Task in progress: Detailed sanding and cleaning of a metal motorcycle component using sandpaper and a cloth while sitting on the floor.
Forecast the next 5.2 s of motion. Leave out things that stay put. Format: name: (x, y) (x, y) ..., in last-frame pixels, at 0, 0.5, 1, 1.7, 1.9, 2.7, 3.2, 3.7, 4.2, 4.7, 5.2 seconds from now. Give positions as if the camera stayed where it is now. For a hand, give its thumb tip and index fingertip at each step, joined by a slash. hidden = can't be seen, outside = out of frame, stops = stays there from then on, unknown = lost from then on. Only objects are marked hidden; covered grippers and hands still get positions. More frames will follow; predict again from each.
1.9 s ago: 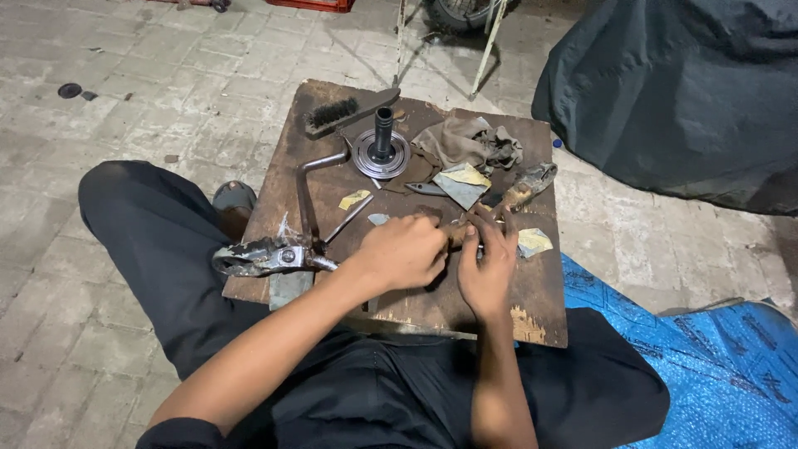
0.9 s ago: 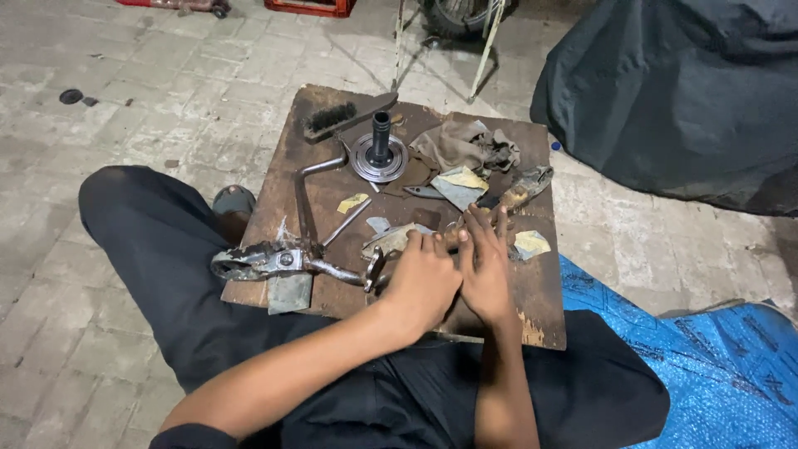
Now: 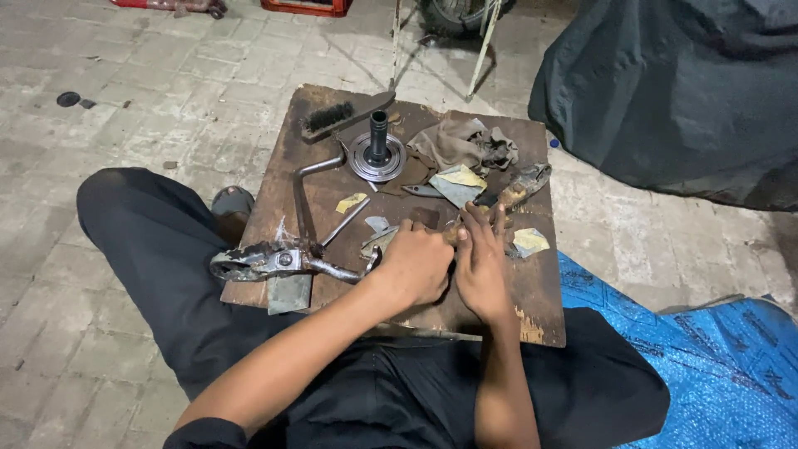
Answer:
brown sandpaper sheet: hidden hidden hidden (446, 310) hidden hidden hidden hidden (453, 298) (452, 289) (450, 299)
left hand: (436, 273)/(427, 256) (435, 272)/(425, 258) (432, 272)/(425, 256) (431, 278)/(427, 264) (431, 268)/(425, 251) (443, 285)/(435, 233) (452, 285)/(437, 233) (448, 287)/(431, 237) (441, 282)/(431, 235) (434, 288)/(431, 240) (443, 286)/(428, 238)
right hand: (461, 229)/(460, 211) (462, 229)/(460, 211) (464, 228)/(461, 210) (461, 229)/(462, 210) (464, 232)/(464, 209) (650, 296)/(634, 293) (605, 259)/(595, 267) (575, 248)/(571, 245) (480, 216)/(490, 205) (476, 201)/(476, 205) (482, 201)/(474, 203)

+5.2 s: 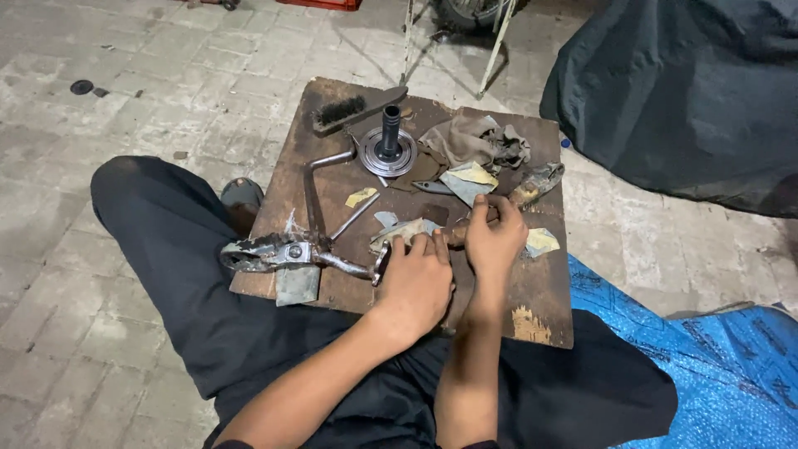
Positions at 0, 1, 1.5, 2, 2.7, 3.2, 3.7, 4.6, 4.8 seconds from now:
brown sandpaper sheet: (456, 297) (461, 293) (465, 297) (468, 300) (464, 280) (464, 293) (465, 300) (464, 293) (462, 274)
left hand: (449, 284)/(435, 235) (450, 289)/(434, 242) (451, 284)/(438, 245) (452, 274)/(444, 245) (451, 269)/(444, 229) (449, 263)/(446, 230) (455, 278)/(446, 233) (452, 291)/(443, 240) (449, 269)/(444, 229)

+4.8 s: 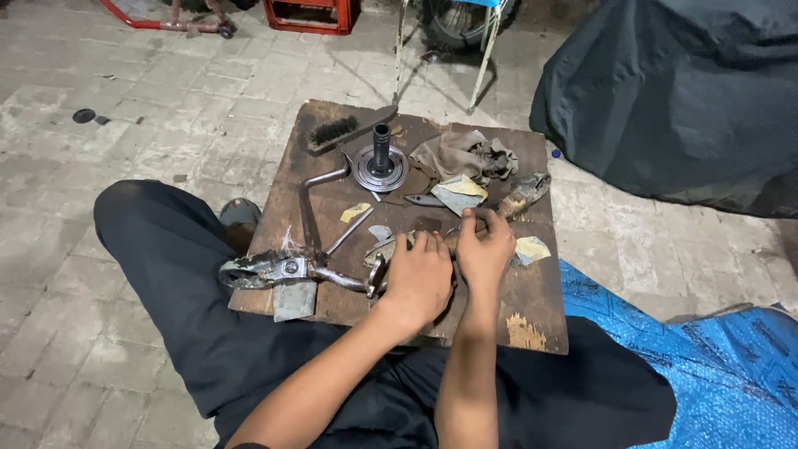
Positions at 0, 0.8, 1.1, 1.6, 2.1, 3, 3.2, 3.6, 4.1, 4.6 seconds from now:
brown sandpaper sheet: (454, 282) (461, 300) (460, 308) (457, 294) (458, 302) (456, 301) (458, 302) (457, 299) (460, 301) hidden
left hand: (441, 277)/(435, 238) (447, 291)/(440, 250) (460, 297)/(440, 246) (454, 304)/(438, 251) (455, 295)/(442, 242) (447, 300)/(437, 246) (448, 290)/(439, 239) (451, 299)/(442, 246) (454, 313)/(439, 258) (424, 262)/(438, 248)

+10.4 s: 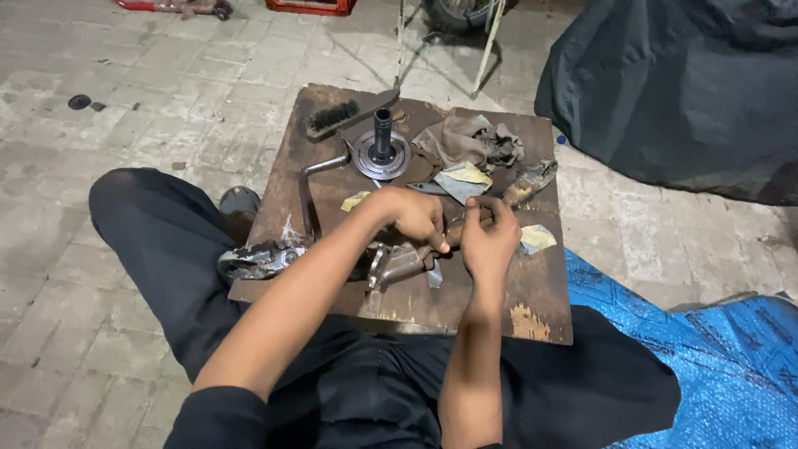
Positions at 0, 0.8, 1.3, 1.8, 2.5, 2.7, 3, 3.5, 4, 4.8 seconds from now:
brown sandpaper sheet: hidden hidden hidden (456, 312) (454, 294) (454, 293) (454, 291) (454, 289) (455, 286) (453, 296)
left hand: (443, 254)/(426, 252) (437, 256)/(427, 250) (436, 249)/(430, 245) (442, 246)/(450, 228) (444, 242)/(457, 215) (441, 252)/(437, 246) (444, 241)/(445, 238) (445, 257)/(433, 250) (444, 236)/(451, 223) (446, 252)/(439, 240)

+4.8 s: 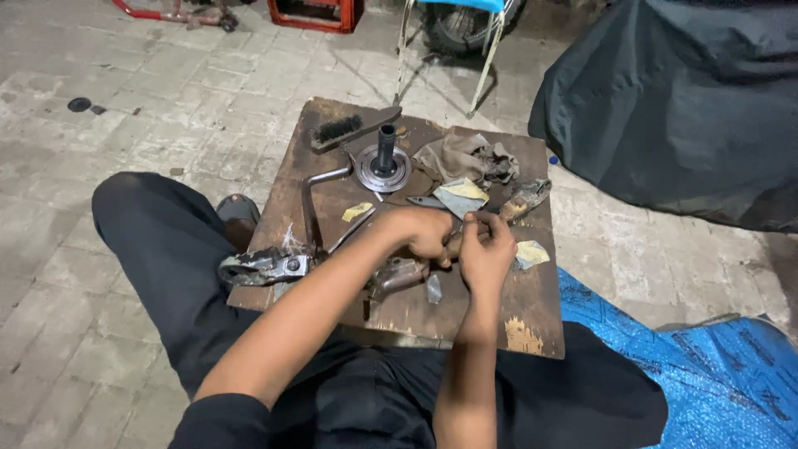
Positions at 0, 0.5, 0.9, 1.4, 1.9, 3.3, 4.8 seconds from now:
left hand: (442, 263)/(436, 251) (442, 252)/(457, 227) (437, 261)/(433, 258) (437, 266)/(431, 259) (441, 253)/(445, 256) (442, 255)/(445, 258) (443, 261)/(437, 256)

